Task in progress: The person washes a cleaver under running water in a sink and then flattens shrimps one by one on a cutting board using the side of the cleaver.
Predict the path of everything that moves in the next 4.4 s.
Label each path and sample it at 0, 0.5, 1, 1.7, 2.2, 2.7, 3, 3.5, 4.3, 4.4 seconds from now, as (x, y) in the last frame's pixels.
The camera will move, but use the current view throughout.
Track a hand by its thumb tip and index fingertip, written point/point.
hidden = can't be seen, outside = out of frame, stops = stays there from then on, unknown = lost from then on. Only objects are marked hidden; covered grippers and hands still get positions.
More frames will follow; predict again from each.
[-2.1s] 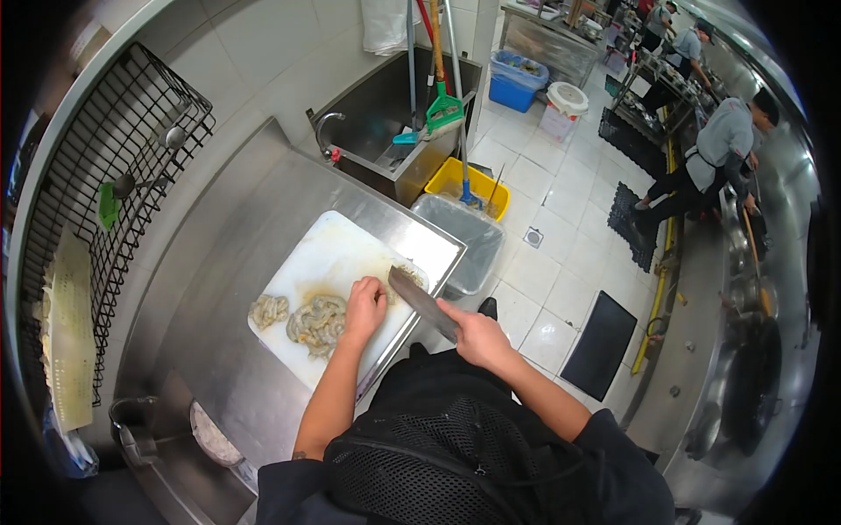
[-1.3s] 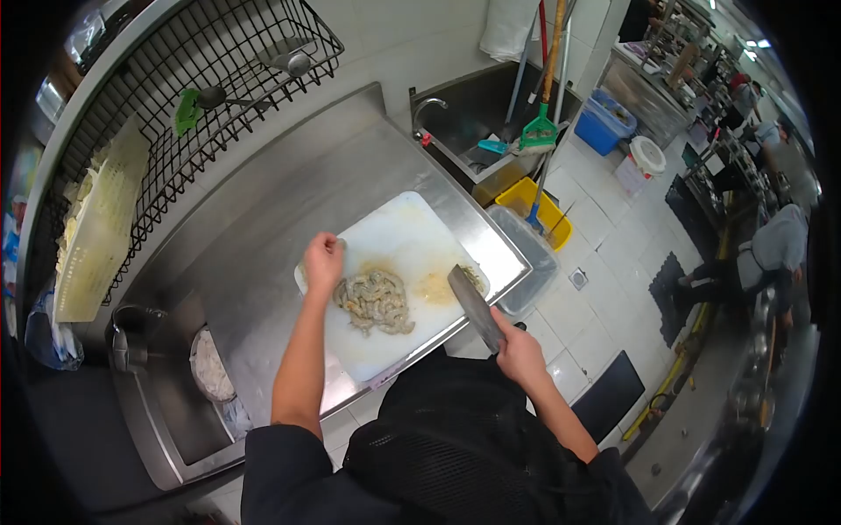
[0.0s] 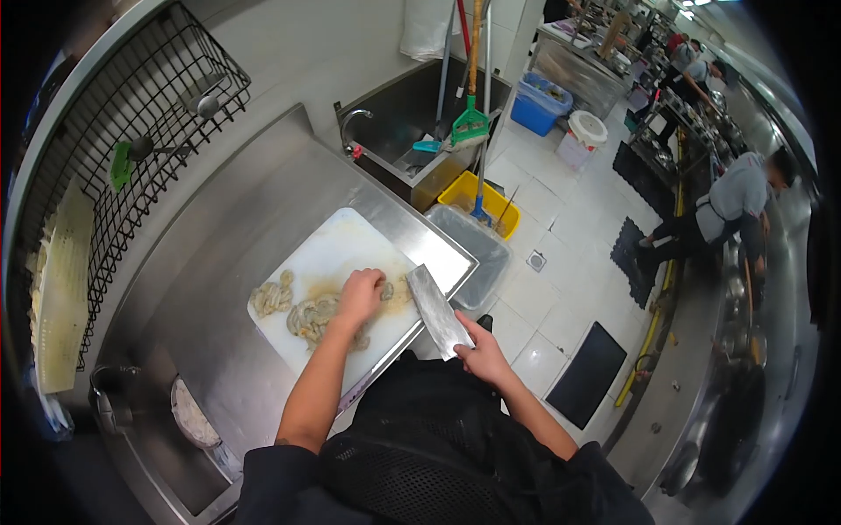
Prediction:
steel cleaver: (439, 315) (433, 313) (427, 308) (437, 345) (461, 319) (435, 335) (438, 326) (427, 330) (434, 320) (436, 316)
raw peeled shrimp: (386, 290) (395, 292) (395, 296) (394, 296) (396, 296) (386, 306) (383, 307) (381, 304) (379, 286) (381, 282)
left hand: (383, 290)/(382, 280) (389, 294)/(391, 291) (387, 299)/(392, 293) (385, 297)/(385, 293) (388, 298)/(392, 291) (380, 309)/(377, 301) (376, 310)/(372, 302) (375, 308)/(371, 301) (382, 289)/(379, 274) (384, 287)/(381, 273)
right hand: (456, 349)/(458, 313) (452, 343)/(448, 308) (447, 340)/(442, 305) (460, 371)/(451, 335) (478, 354)/(476, 319) (465, 364)/(452, 330) (470, 353)/(455, 320) (460, 355)/(443, 322) (461, 346)/(451, 313) (462, 346)/(454, 311)

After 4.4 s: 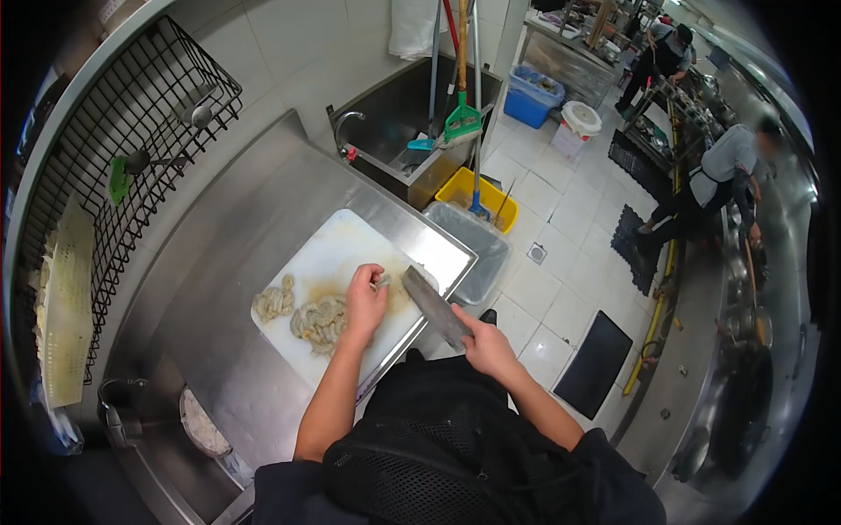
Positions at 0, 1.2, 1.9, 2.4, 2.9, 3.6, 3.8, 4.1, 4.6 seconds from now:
steel cleaver: (438, 311) (437, 312) (436, 312) (437, 309) (439, 309) (439, 310) (439, 310) (433, 317) (459, 341)
raw peeled shrimp: (381, 281) (399, 293) (399, 293) (390, 290) (383, 292) (315, 278) (286, 282) hidden hidden
left hand: (384, 285)/(381, 271) (393, 292)/(395, 288) (392, 293)/(394, 289) (390, 296)/(388, 283) (382, 289)/(380, 275) (319, 272)/(314, 267) (279, 278)/(278, 271) (347, 307)/(347, 299) (334, 298)/(337, 288)
right hand: (465, 340)/(455, 306) (464, 342)/(453, 307) (463, 341)/(450, 307) (468, 340)/(452, 303) (468, 339)/(456, 304) (466, 342)/(458, 308) (464, 341)/(458, 307) (455, 341)/(453, 313) (482, 358)/(475, 331)

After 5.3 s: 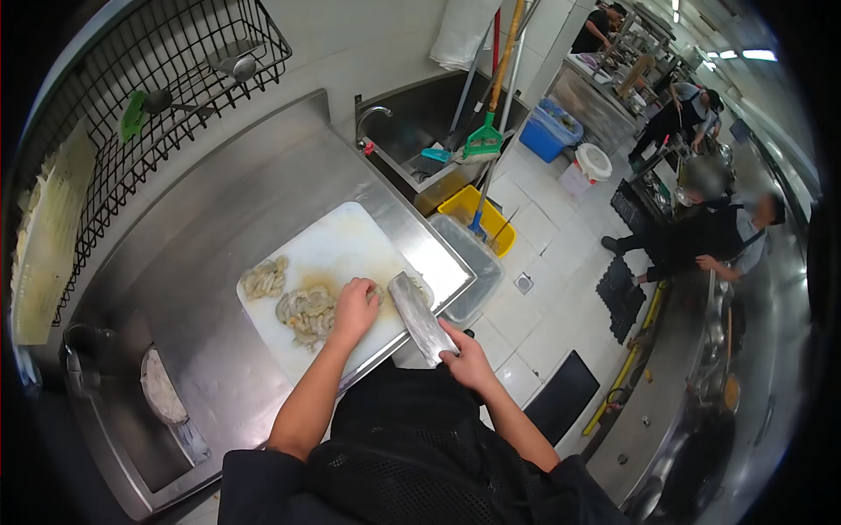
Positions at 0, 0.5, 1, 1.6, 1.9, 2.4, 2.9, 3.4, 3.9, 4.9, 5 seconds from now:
steel cleaver: (423, 322) (416, 315) (409, 309) (417, 354) (443, 330) (422, 333) (425, 327) (414, 328) (412, 328) (435, 323) (436, 325)
raw peeled shrimp: (377, 293) (378, 293) (378, 297) (377, 299) (383, 299) (372, 309) (373, 315) (353, 304) (272, 256) hidden hidden
left hand: (374, 297)/(372, 287) (375, 296)/(372, 290) (372, 300)/(375, 293) (370, 306)/(372, 292) (372, 299)/(382, 288) (365, 313)/(365, 307) (365, 317)/(364, 313) (357, 303)/(351, 297) (285, 269)/(287, 259) (367, 297)/(366, 286) (368, 296)/(367, 283)
right hand: (441, 354)/(442, 319) (439, 344)/(434, 310) (427, 339)/(424, 305) (441, 381)/(436, 347) (459, 366)/(459, 333) (449, 364)/(440, 330) (454, 362)/(442, 326) (444, 359)/(432, 323) (442, 359)/(430, 323) (452, 359)/(455, 324) (451, 361)/(454, 326)

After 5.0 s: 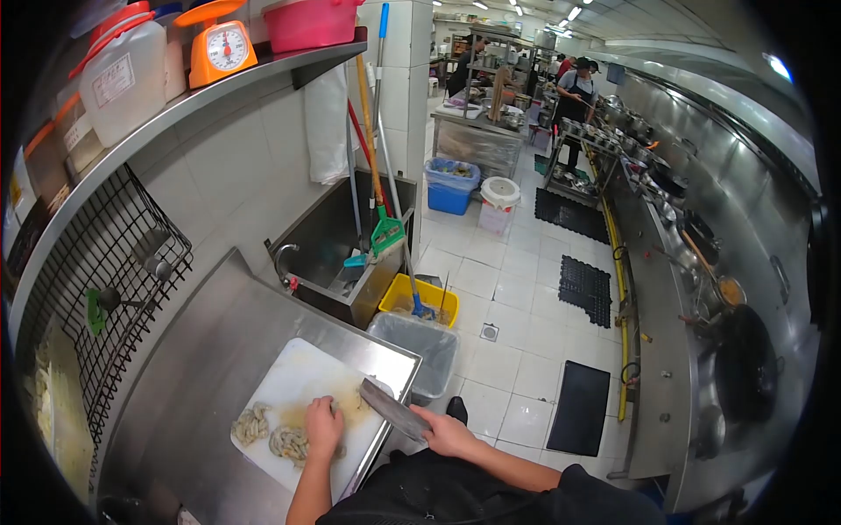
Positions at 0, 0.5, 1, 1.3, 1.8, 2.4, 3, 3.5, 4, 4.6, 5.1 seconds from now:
steel cleaver: (397, 412) (389, 414) (376, 414) (372, 414) (391, 430) (404, 414) (399, 420) (398, 429) (387, 425) (398, 417) (385, 415)
raw peeled shrimp: (334, 406) (339, 410) (340, 408) (340, 409) (342, 411) (340, 411) (291, 393) hidden hidden hidden hidden
raw peeled shrimp: hidden hidden hidden hidden hidden hidden hidden hidden (308, 414) (335, 405) (344, 409)
left hand: (336, 411)/(331, 400) (337, 412)/(337, 407) (335, 411)/(336, 407) (335, 413)/(337, 406) (338, 416)/(339, 409) (340, 417)/(341, 411) (290, 397)/(286, 395) (316, 439)/(307, 431) (313, 416)/(309, 404) (339, 411)/(335, 408) (342, 409)/(341, 406)
right hand: (424, 435)/(413, 406) (419, 436)/(406, 409) (405, 433)/(390, 408) (400, 432)/(385, 406) (419, 448)/(400, 421) (433, 435)/(418, 407) (429, 442)/(414, 414) (431, 444)/(412, 419) (420, 442)/(398, 416) (429, 439)/(416, 412) (413, 435)/(399, 410)

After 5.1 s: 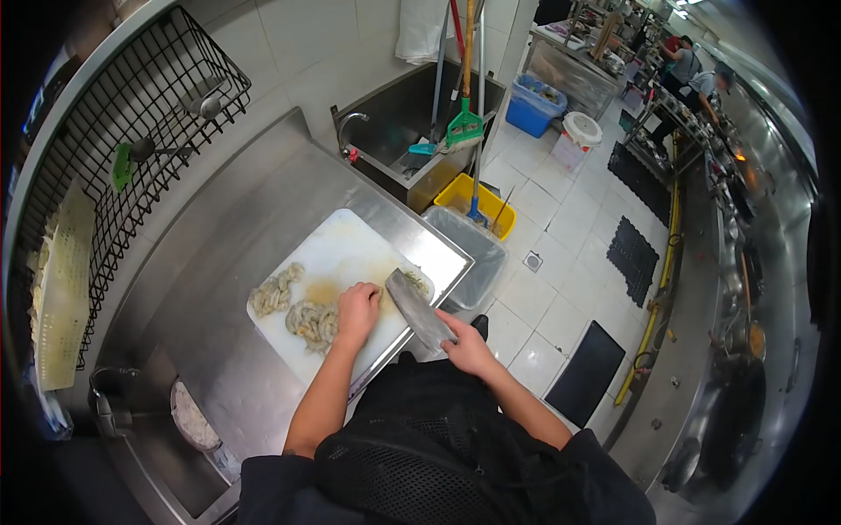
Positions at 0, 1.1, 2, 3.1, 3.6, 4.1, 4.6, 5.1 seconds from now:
steel cleaver: (422, 314) (423, 344) (431, 319) (422, 314) (422, 316) (423, 318) (429, 322) (458, 332)
raw peeled shrimp: (378, 295) (378, 299) (382, 296) (381, 297) (379, 295) (318, 293) (272, 281) hidden
left hand: (376, 296)/(376, 292) (371, 303)/(375, 294) (378, 295)/(377, 286) (376, 297)/(372, 292) (372, 297)/(367, 293) (325, 294)/(319, 289) (267, 281)/(265, 277) (303, 307)/(300, 298)
right hand: (444, 344)/(438, 311) (454, 368)/(441, 336) (455, 348)/(445, 314) (457, 339)/(441, 306) (457, 346)/(438, 312) (454, 345)/(440, 314) (453, 343)/(450, 316) (484, 350)/(479, 326)

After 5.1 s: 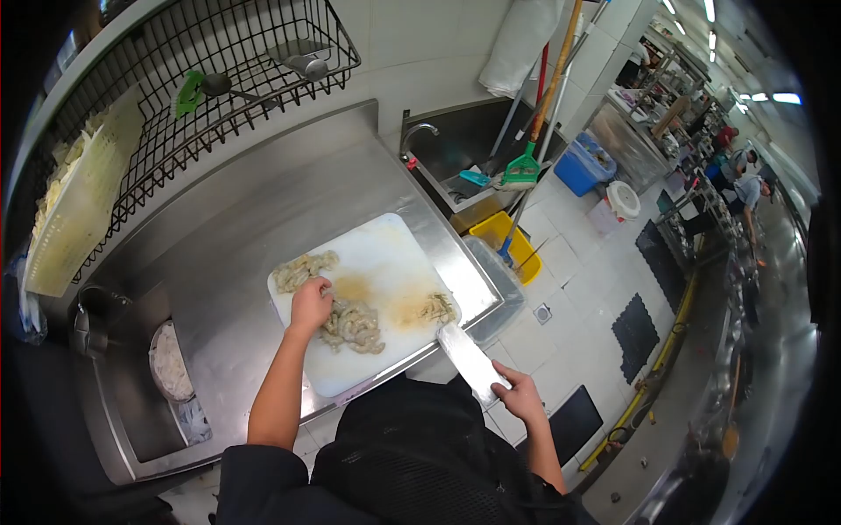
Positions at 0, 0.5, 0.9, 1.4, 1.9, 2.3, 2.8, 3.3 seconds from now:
steel cleaver: (473, 364) (474, 342) (488, 349) (476, 349) (493, 358) (478, 345) (481, 363) (488, 340)
raw peeled shrimp: (327, 290) (381, 273) (384, 285) stops
left hand: (329, 297)/(329, 287) (392, 292)/(393, 276) (451, 343)/(441, 304) (430, 345)/(421, 324) (423, 329)/(415, 308) (419, 323)/(410, 301) (400, 304)/(392, 280) (386, 300)/(391, 279)
right hand: (492, 387)/(494, 363) (491, 373)/(497, 345) (505, 382)/(508, 356) (497, 376)/(499, 351) (507, 382)/(509, 359) (495, 376)/(498, 351) (497, 390)/(500, 367) (497, 371)/(481, 350)

